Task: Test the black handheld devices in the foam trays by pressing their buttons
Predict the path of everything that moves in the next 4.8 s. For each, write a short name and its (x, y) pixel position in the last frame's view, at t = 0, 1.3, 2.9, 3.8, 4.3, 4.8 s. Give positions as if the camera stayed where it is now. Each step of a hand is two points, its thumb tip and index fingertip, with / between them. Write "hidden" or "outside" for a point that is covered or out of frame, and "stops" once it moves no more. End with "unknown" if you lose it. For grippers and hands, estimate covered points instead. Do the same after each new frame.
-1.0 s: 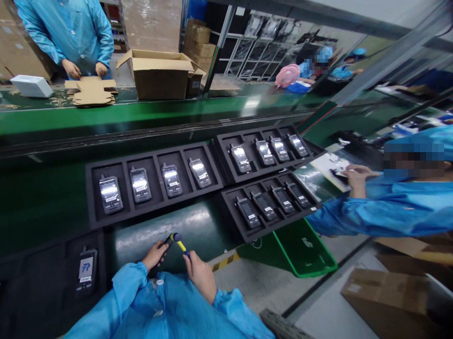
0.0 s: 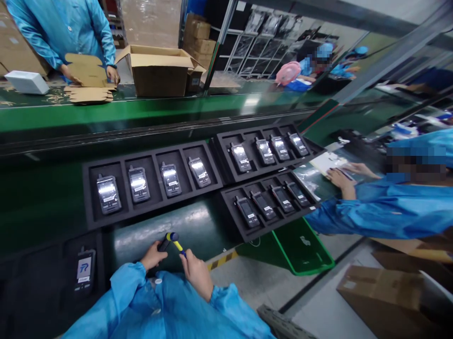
yellow and blue mallet: (181, 250) (179, 249) hidden (209, 227) stops
black handheld device: (161, 249) (161, 250) (160, 254) (149, 264) outside (137, 303)
left hand: (165, 254)/(164, 246) (166, 253)/(165, 246) (166, 255)/(165, 247) (148, 279)/(158, 246) outside/(122, 287) (75, 283)/(120, 257)

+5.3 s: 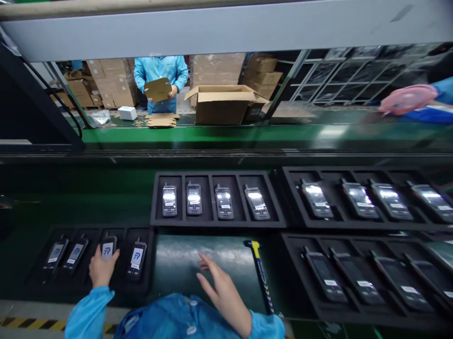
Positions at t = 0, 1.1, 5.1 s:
black handheld device: (137, 258) (146, 251) (226, 270)
black foam tray: (92, 259) (92, 259) (158, 280)
right hand: (201, 276)/(198, 256) (171, 293)/(169, 267) (240, 320)/(240, 313)

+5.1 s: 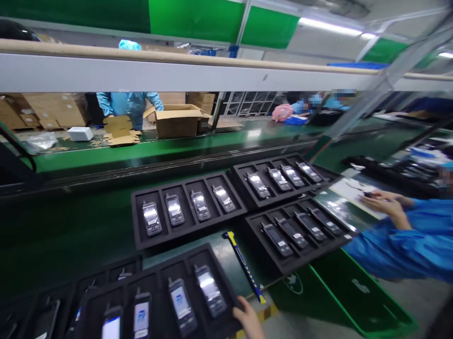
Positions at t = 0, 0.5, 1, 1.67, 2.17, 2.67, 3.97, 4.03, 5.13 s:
black foam tray: (161, 306) (206, 281) (177, 289) (115, 326) (115, 326) hidden hidden hidden hidden
black foam tray: (60, 303) (60, 303) (60, 303) outside outside (176, 293) (181, 295) stops
black handheld device: hidden outside outside outside outside outside (155, 323) (155, 325) (127, 305)
right hand: (236, 309)/(235, 302) (274, 283)/(274, 279) (225, 275)/(223, 266) outside/(92, 317) (178, 306)/(167, 287) (238, 267)/(231, 257) outside/(155, 302) outside/(155, 303) (181, 330)/(172, 307)

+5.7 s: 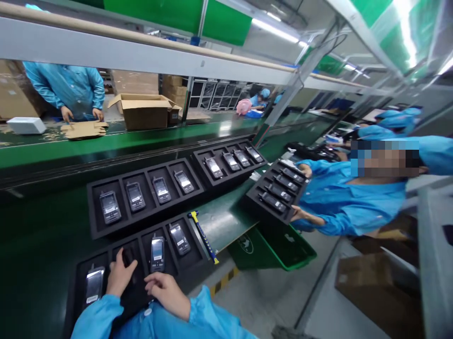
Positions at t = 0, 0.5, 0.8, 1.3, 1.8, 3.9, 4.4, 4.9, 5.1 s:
black handheld device: (129, 261) (130, 276) (131, 280) (131, 279) (129, 280) (126, 268) stops
black handheld device: (157, 252) (157, 252) (157, 252) (157, 252) (157, 252) (156, 253) (153, 253) (144, 261) (125, 272)
left hand: (134, 257)/(124, 248) (128, 257)/(123, 246) (127, 266)/(119, 250) (130, 267)/(119, 252) (128, 269)/(117, 256) unknown
right hand: (150, 288)/(142, 280) (137, 288)/(134, 262) (136, 286)/(133, 260) (135, 293)/(134, 260) (140, 282)/(132, 264) (159, 267)/(161, 247) (155, 262)/(156, 249) (149, 277)/(149, 253) (129, 303)/(130, 264)

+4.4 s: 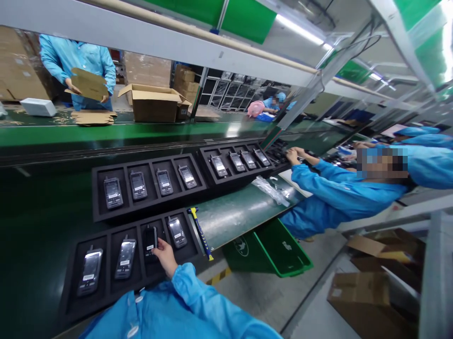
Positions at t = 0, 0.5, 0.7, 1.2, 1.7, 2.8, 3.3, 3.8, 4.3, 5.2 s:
black handheld device: (151, 242) (142, 247) (125, 254) (126, 262) (126, 261) (160, 245) (154, 246) stops
black handheld device: (177, 232) (177, 232) (177, 232) (177, 232) (177, 232) (177, 232) (177, 232) (174, 230) (160, 235) (118, 258)
right hand: (152, 250)/(153, 239) (145, 263)/(147, 241) (125, 284)/(129, 248) (129, 272)/(131, 260) (130, 273)/(125, 249) (170, 243)/(155, 243) (158, 243)/(155, 248) (176, 236)/(182, 224) (161, 241)/(164, 232) (125, 274)/(122, 245)

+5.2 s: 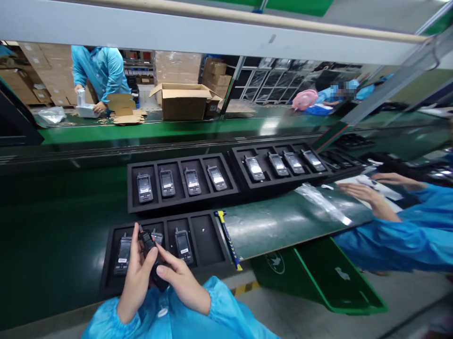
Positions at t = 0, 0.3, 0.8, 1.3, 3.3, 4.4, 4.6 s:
black handheld device: (157, 239) (157, 239) (157, 239) (157, 239) (136, 232) (129, 235) (130, 236)
black handheld device: (152, 254) (152, 255) (155, 254) (206, 236) stops
left hand: (152, 244)/(134, 226) (154, 246)/(136, 230) (159, 245)/(142, 231) (121, 258)/(115, 251) (127, 260)/(118, 251) (123, 243)/(116, 236) (126, 240)/(120, 237)
right hand: (158, 271)/(154, 241) (159, 267)/(154, 243) (161, 269)/(156, 245) (212, 237)/(212, 235) (153, 255)/(155, 250) (154, 237)/(156, 227) (154, 235)/(153, 227)

